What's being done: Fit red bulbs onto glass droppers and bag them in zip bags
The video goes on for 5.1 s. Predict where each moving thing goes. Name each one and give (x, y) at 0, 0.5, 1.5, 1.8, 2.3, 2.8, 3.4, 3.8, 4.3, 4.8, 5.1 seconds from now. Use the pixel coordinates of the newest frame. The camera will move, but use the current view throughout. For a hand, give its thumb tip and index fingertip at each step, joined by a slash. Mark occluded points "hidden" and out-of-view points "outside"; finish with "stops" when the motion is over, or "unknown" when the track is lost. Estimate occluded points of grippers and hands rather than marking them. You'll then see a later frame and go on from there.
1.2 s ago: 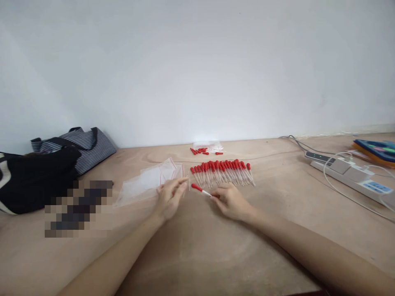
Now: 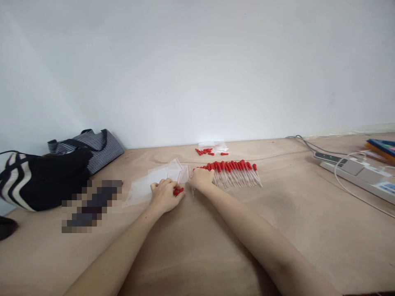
red rubber bulb: (177, 192) (193, 191) (206, 203) (207, 205) (207, 207) (199, 196) hidden hidden hidden hidden hidden
red rubber bulb: (180, 190) (181, 189) (184, 187) (184, 187) (185, 186) (183, 184) (184, 188) (182, 187) (181, 182) (201, 200) (202, 199)
glass dropper tube: (193, 189) (219, 183) (221, 201) (221, 203) (220, 206) (214, 197) (206, 179) hidden hidden hidden hidden
glass dropper tube: hidden hidden (195, 184) (195, 184) (195, 184) (195, 184) (195, 184) (195, 184) (193, 188) (233, 188) (223, 196)
left hand: (185, 191)/(180, 193) (193, 192)/(194, 192) (212, 203)/(213, 205) (213, 204)/(213, 207) (213, 206)/(214, 209) (204, 196)/(207, 193) (181, 191)/(184, 186) (184, 188)/(184, 188) (181, 184)/(185, 179) (202, 202)/(204, 202) (205, 200)/(208, 201)
right hand: (192, 179)/(194, 178) (219, 182)/(219, 185) (228, 203)/(219, 202) (225, 203)/(221, 207) (218, 202)/(220, 213) (222, 202)/(219, 202) (207, 180)/(209, 185) (199, 179)/(203, 182) (194, 186)/(196, 184) (238, 193)/(228, 190) (226, 199)/(218, 197)

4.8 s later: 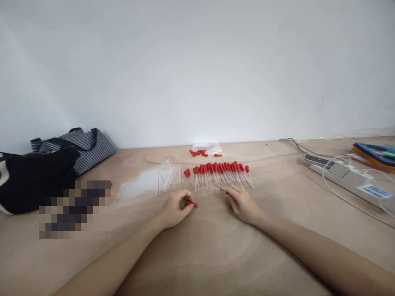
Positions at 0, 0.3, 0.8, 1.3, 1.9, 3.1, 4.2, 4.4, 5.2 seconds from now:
red rubber bulb: (192, 203) (193, 202) (196, 203) (198, 205) (198, 206) (192, 170) hidden hidden hidden
glass dropper tube: (221, 191) (210, 200) (208, 203) (210, 205) (210, 206) hidden hidden hidden hidden
clear zip bag: hidden hidden hidden hidden (142, 188) (142, 188) (157, 208) (186, 221) (194, 215)
left hand: (192, 205)/(194, 205) (195, 202)/(199, 204) (199, 202)/(200, 204) (203, 207)/(202, 204) (204, 207)/(204, 200) (198, 171)/(188, 163) (169, 222)/(172, 216) (198, 239)/(203, 229) (211, 227)/(209, 197)
right hand: (229, 196)/(219, 192) (217, 202)/(209, 199) (214, 205)/(207, 204) (215, 206)/(212, 210) (210, 203)/(211, 213) (216, 201)/(211, 197) (220, 216)/(211, 200) (220, 216)/(212, 200) (223, 242)/(208, 222)

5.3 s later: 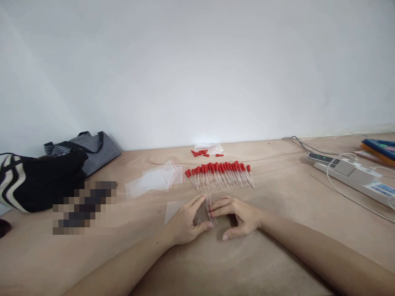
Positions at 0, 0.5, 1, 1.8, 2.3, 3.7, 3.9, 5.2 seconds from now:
clear zip bag: (190, 212) (193, 210) (200, 208) (198, 205) (199, 207) (199, 209) (205, 207) hidden
glass dropper with red bulb: hidden hidden hidden (228, 175) (234, 180) (210, 201) stops
glass dropper with red bulb: hidden hidden hidden hidden hidden (244, 174) (245, 173) (240, 182)
left hand: (211, 225)/(209, 196) (209, 222)/(208, 193) (205, 220)/(206, 196) (204, 217)/(207, 196) (204, 217)/(207, 196) (192, 218)/(197, 199) (197, 219)/(204, 204) unknown
right hand: (224, 242)/(207, 217) (221, 243)/(200, 217) (225, 231)/(213, 217) (217, 163)/(218, 164) (241, 164)/(242, 166) (232, 184)/(231, 182) (241, 168)/(239, 167) (246, 169)/(244, 170)

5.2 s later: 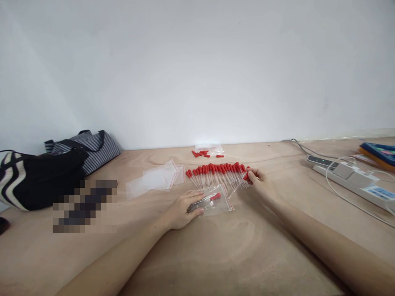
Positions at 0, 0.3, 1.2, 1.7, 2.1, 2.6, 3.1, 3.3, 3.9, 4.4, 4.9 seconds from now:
glass dropper with red bulb: (241, 183) (245, 182) (215, 198) (211, 198) (211, 198) (211, 198) hidden hidden hidden hidden hidden
glass dropper with red bulb: hidden hidden hidden (243, 173) (243, 170) (243, 184) (221, 201) (215, 201) (213, 206) stops
glass dropper with red bulb: hidden hidden hidden hidden hidden hidden (250, 176) (250, 176) (250, 174) (254, 173) (241, 185)
right hand: (246, 170)/(245, 171) (252, 171)/(251, 172) (222, 202)/(227, 199) (238, 171)/(236, 169) (236, 161)/(238, 163) (250, 168)/(250, 174) (230, 198)/(233, 199) (227, 202)/(226, 202) (245, 170)/(245, 171) (251, 164)/(250, 165) (249, 176)/(248, 177)

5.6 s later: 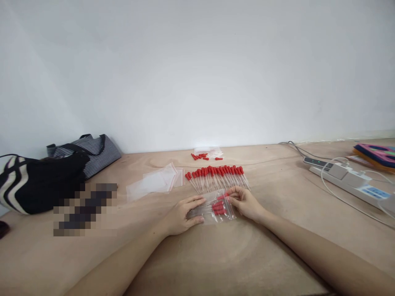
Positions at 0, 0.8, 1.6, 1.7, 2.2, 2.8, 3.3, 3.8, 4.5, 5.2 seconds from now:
clear zip bag: (214, 208) (212, 208) (213, 207) (213, 208) (213, 208) (212, 207) (211, 206) (210, 206) (208, 208) (205, 207)
glass dropper with red bulb: (218, 199) (210, 200) (210, 200) (210, 200) (210, 200) (210, 200) hidden hidden hidden hidden
glass dropper with red bulb: (244, 176) (247, 175) (247, 178) (245, 185) (240, 186) (228, 193) (217, 199) (212, 199) hidden hidden
right hand: (224, 198)/(227, 196) (241, 172)/(243, 172) (247, 168)/(249, 166) (247, 173)/(250, 170) (245, 177)/(249, 175) (233, 186)/(237, 187) (222, 197)/(222, 198) (219, 196)/(220, 196) (222, 204)/(223, 201) (219, 210)/(224, 210)

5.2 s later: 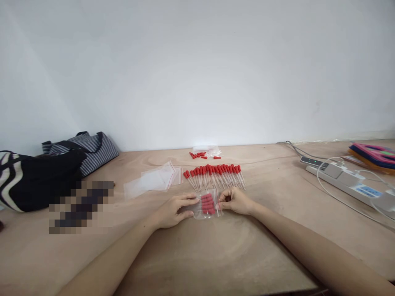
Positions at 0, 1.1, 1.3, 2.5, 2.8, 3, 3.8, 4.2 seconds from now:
clear zip bag: (202, 205) (186, 196) (184, 193) (177, 187) (180, 188) stops
left hand: (191, 214)/(200, 201) (182, 205)/(190, 197) (178, 200)/(185, 198) (173, 200)/(178, 200) (173, 200)/(178, 200) (176, 200)/(181, 202) (183, 200)/(187, 200) (176, 200)/(177, 201)
right hand: (216, 208)/(221, 208) (198, 200)/(195, 195) (199, 198)/(196, 194) (180, 198)/(183, 200) (188, 195)/(190, 197) (186, 197)/(188, 199) (190, 199)/(193, 201) (193, 198)/(196, 200)

